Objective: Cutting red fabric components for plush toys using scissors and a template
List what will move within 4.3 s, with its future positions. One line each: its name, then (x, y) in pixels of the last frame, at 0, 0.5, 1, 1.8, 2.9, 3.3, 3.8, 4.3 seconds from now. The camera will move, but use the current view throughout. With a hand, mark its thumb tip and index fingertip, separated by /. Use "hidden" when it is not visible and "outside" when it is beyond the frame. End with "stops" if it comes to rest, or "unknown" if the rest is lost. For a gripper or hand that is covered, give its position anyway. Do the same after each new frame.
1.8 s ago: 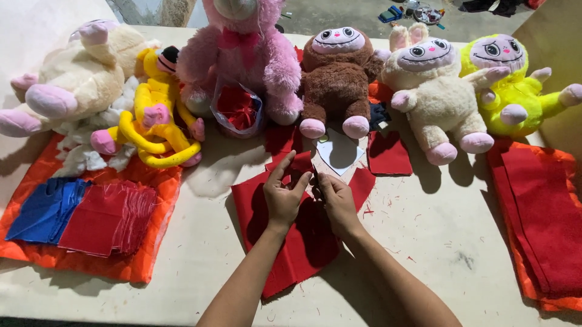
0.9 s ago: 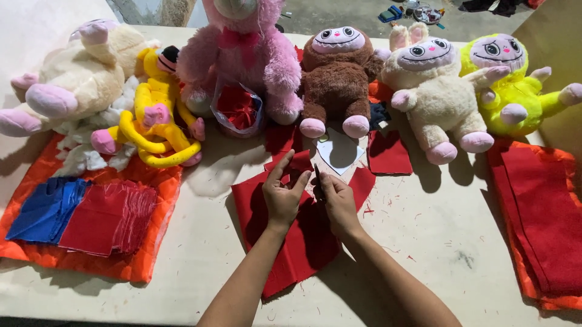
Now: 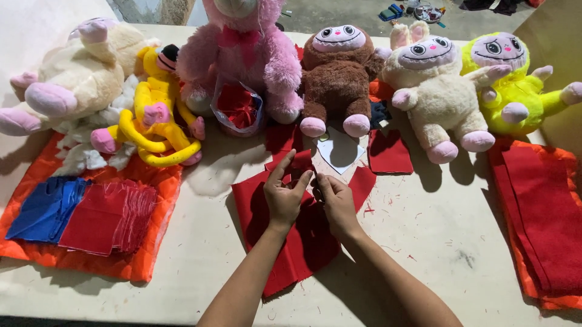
small black thread snips: (317, 179) (318, 178) (325, 173) (331, 173) (329, 180) (327, 167) (328, 173) (323, 178)
small red fabric piece: (298, 168) (298, 168) (301, 167) (301, 174) (300, 202) (304, 188) stops
left hand: (313, 171)/(295, 149) (311, 171)/(293, 149) (315, 173)/(296, 148) (295, 164)/(274, 144) (296, 179)/(304, 188) (316, 184)/(307, 183) (315, 177)/(305, 186) (316, 177)/(304, 189)
right hand: (319, 172)/(311, 185) (320, 170)/(311, 183) (331, 168)/(318, 179) (325, 178)/(324, 180) (309, 193)/(314, 188) (329, 170)/(317, 173) (330, 172)/(323, 183) (323, 178)/(322, 194)

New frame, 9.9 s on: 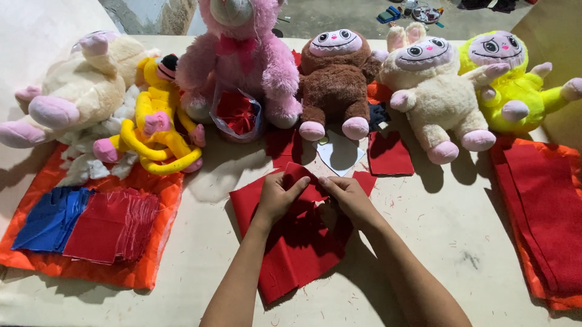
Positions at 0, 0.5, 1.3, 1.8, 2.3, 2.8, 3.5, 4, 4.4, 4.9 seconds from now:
small red fabric piece: (304, 186) (303, 186) (308, 190) (310, 191) (308, 193) (308, 192) (309, 193) (304, 193) (305, 186) (306, 201)
left hand: (308, 178)/(296, 191) (309, 177)/(297, 191) (318, 183)/(302, 195) (318, 185)/(303, 197) (320, 185)/(309, 195) (319, 180)/(310, 190) (318, 181)/(310, 191) (306, 172)/(308, 178) (310, 173)/(313, 176) (316, 186)/(317, 188)
right hand: (319, 178)/(318, 194) (324, 177)/(320, 192) (322, 178)/(318, 192) (325, 175)/(321, 189) (325, 178)/(320, 181) (321, 179)/(316, 185) (326, 176)/(321, 183) (315, 201)/(313, 197) (319, 192)/(317, 186) (328, 171)/(327, 197)

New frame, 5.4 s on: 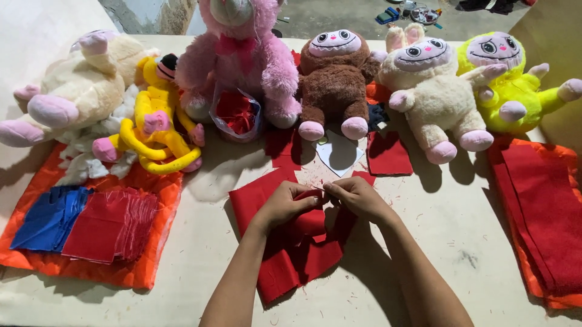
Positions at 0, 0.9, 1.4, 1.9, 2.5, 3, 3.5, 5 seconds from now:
small red fabric piece: (306, 213) (305, 215) (303, 217) (304, 220) (303, 222) (303, 223) (305, 223) (304, 193)
left hand: (324, 200)/(324, 204) (324, 203)/(320, 210) (323, 208)/(315, 215) (322, 211)/(319, 215) (326, 213)/(322, 218) (321, 215)/(314, 220) (322, 214)/(321, 217) (317, 181)/(304, 188)
right hand: (323, 182)/(330, 205) (325, 189)/(327, 206) (328, 185)/(332, 204) (323, 193)/(325, 209) (323, 196)/(327, 212) (322, 195)/(325, 211) (318, 200)/(315, 202) (328, 175)/(327, 195)

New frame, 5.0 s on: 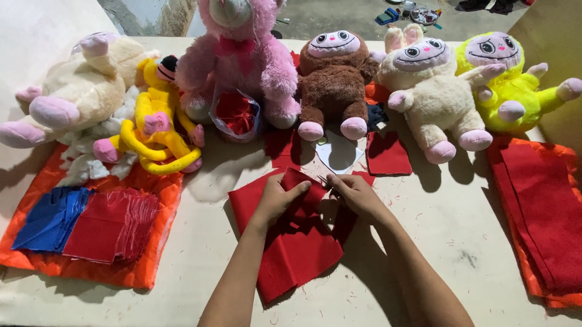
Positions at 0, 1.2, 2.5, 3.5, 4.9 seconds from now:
left hand: (316, 181)/(303, 187) (315, 181)/(305, 189) (319, 184)/(305, 193) (325, 186)/(312, 190) (326, 192)/(319, 189)

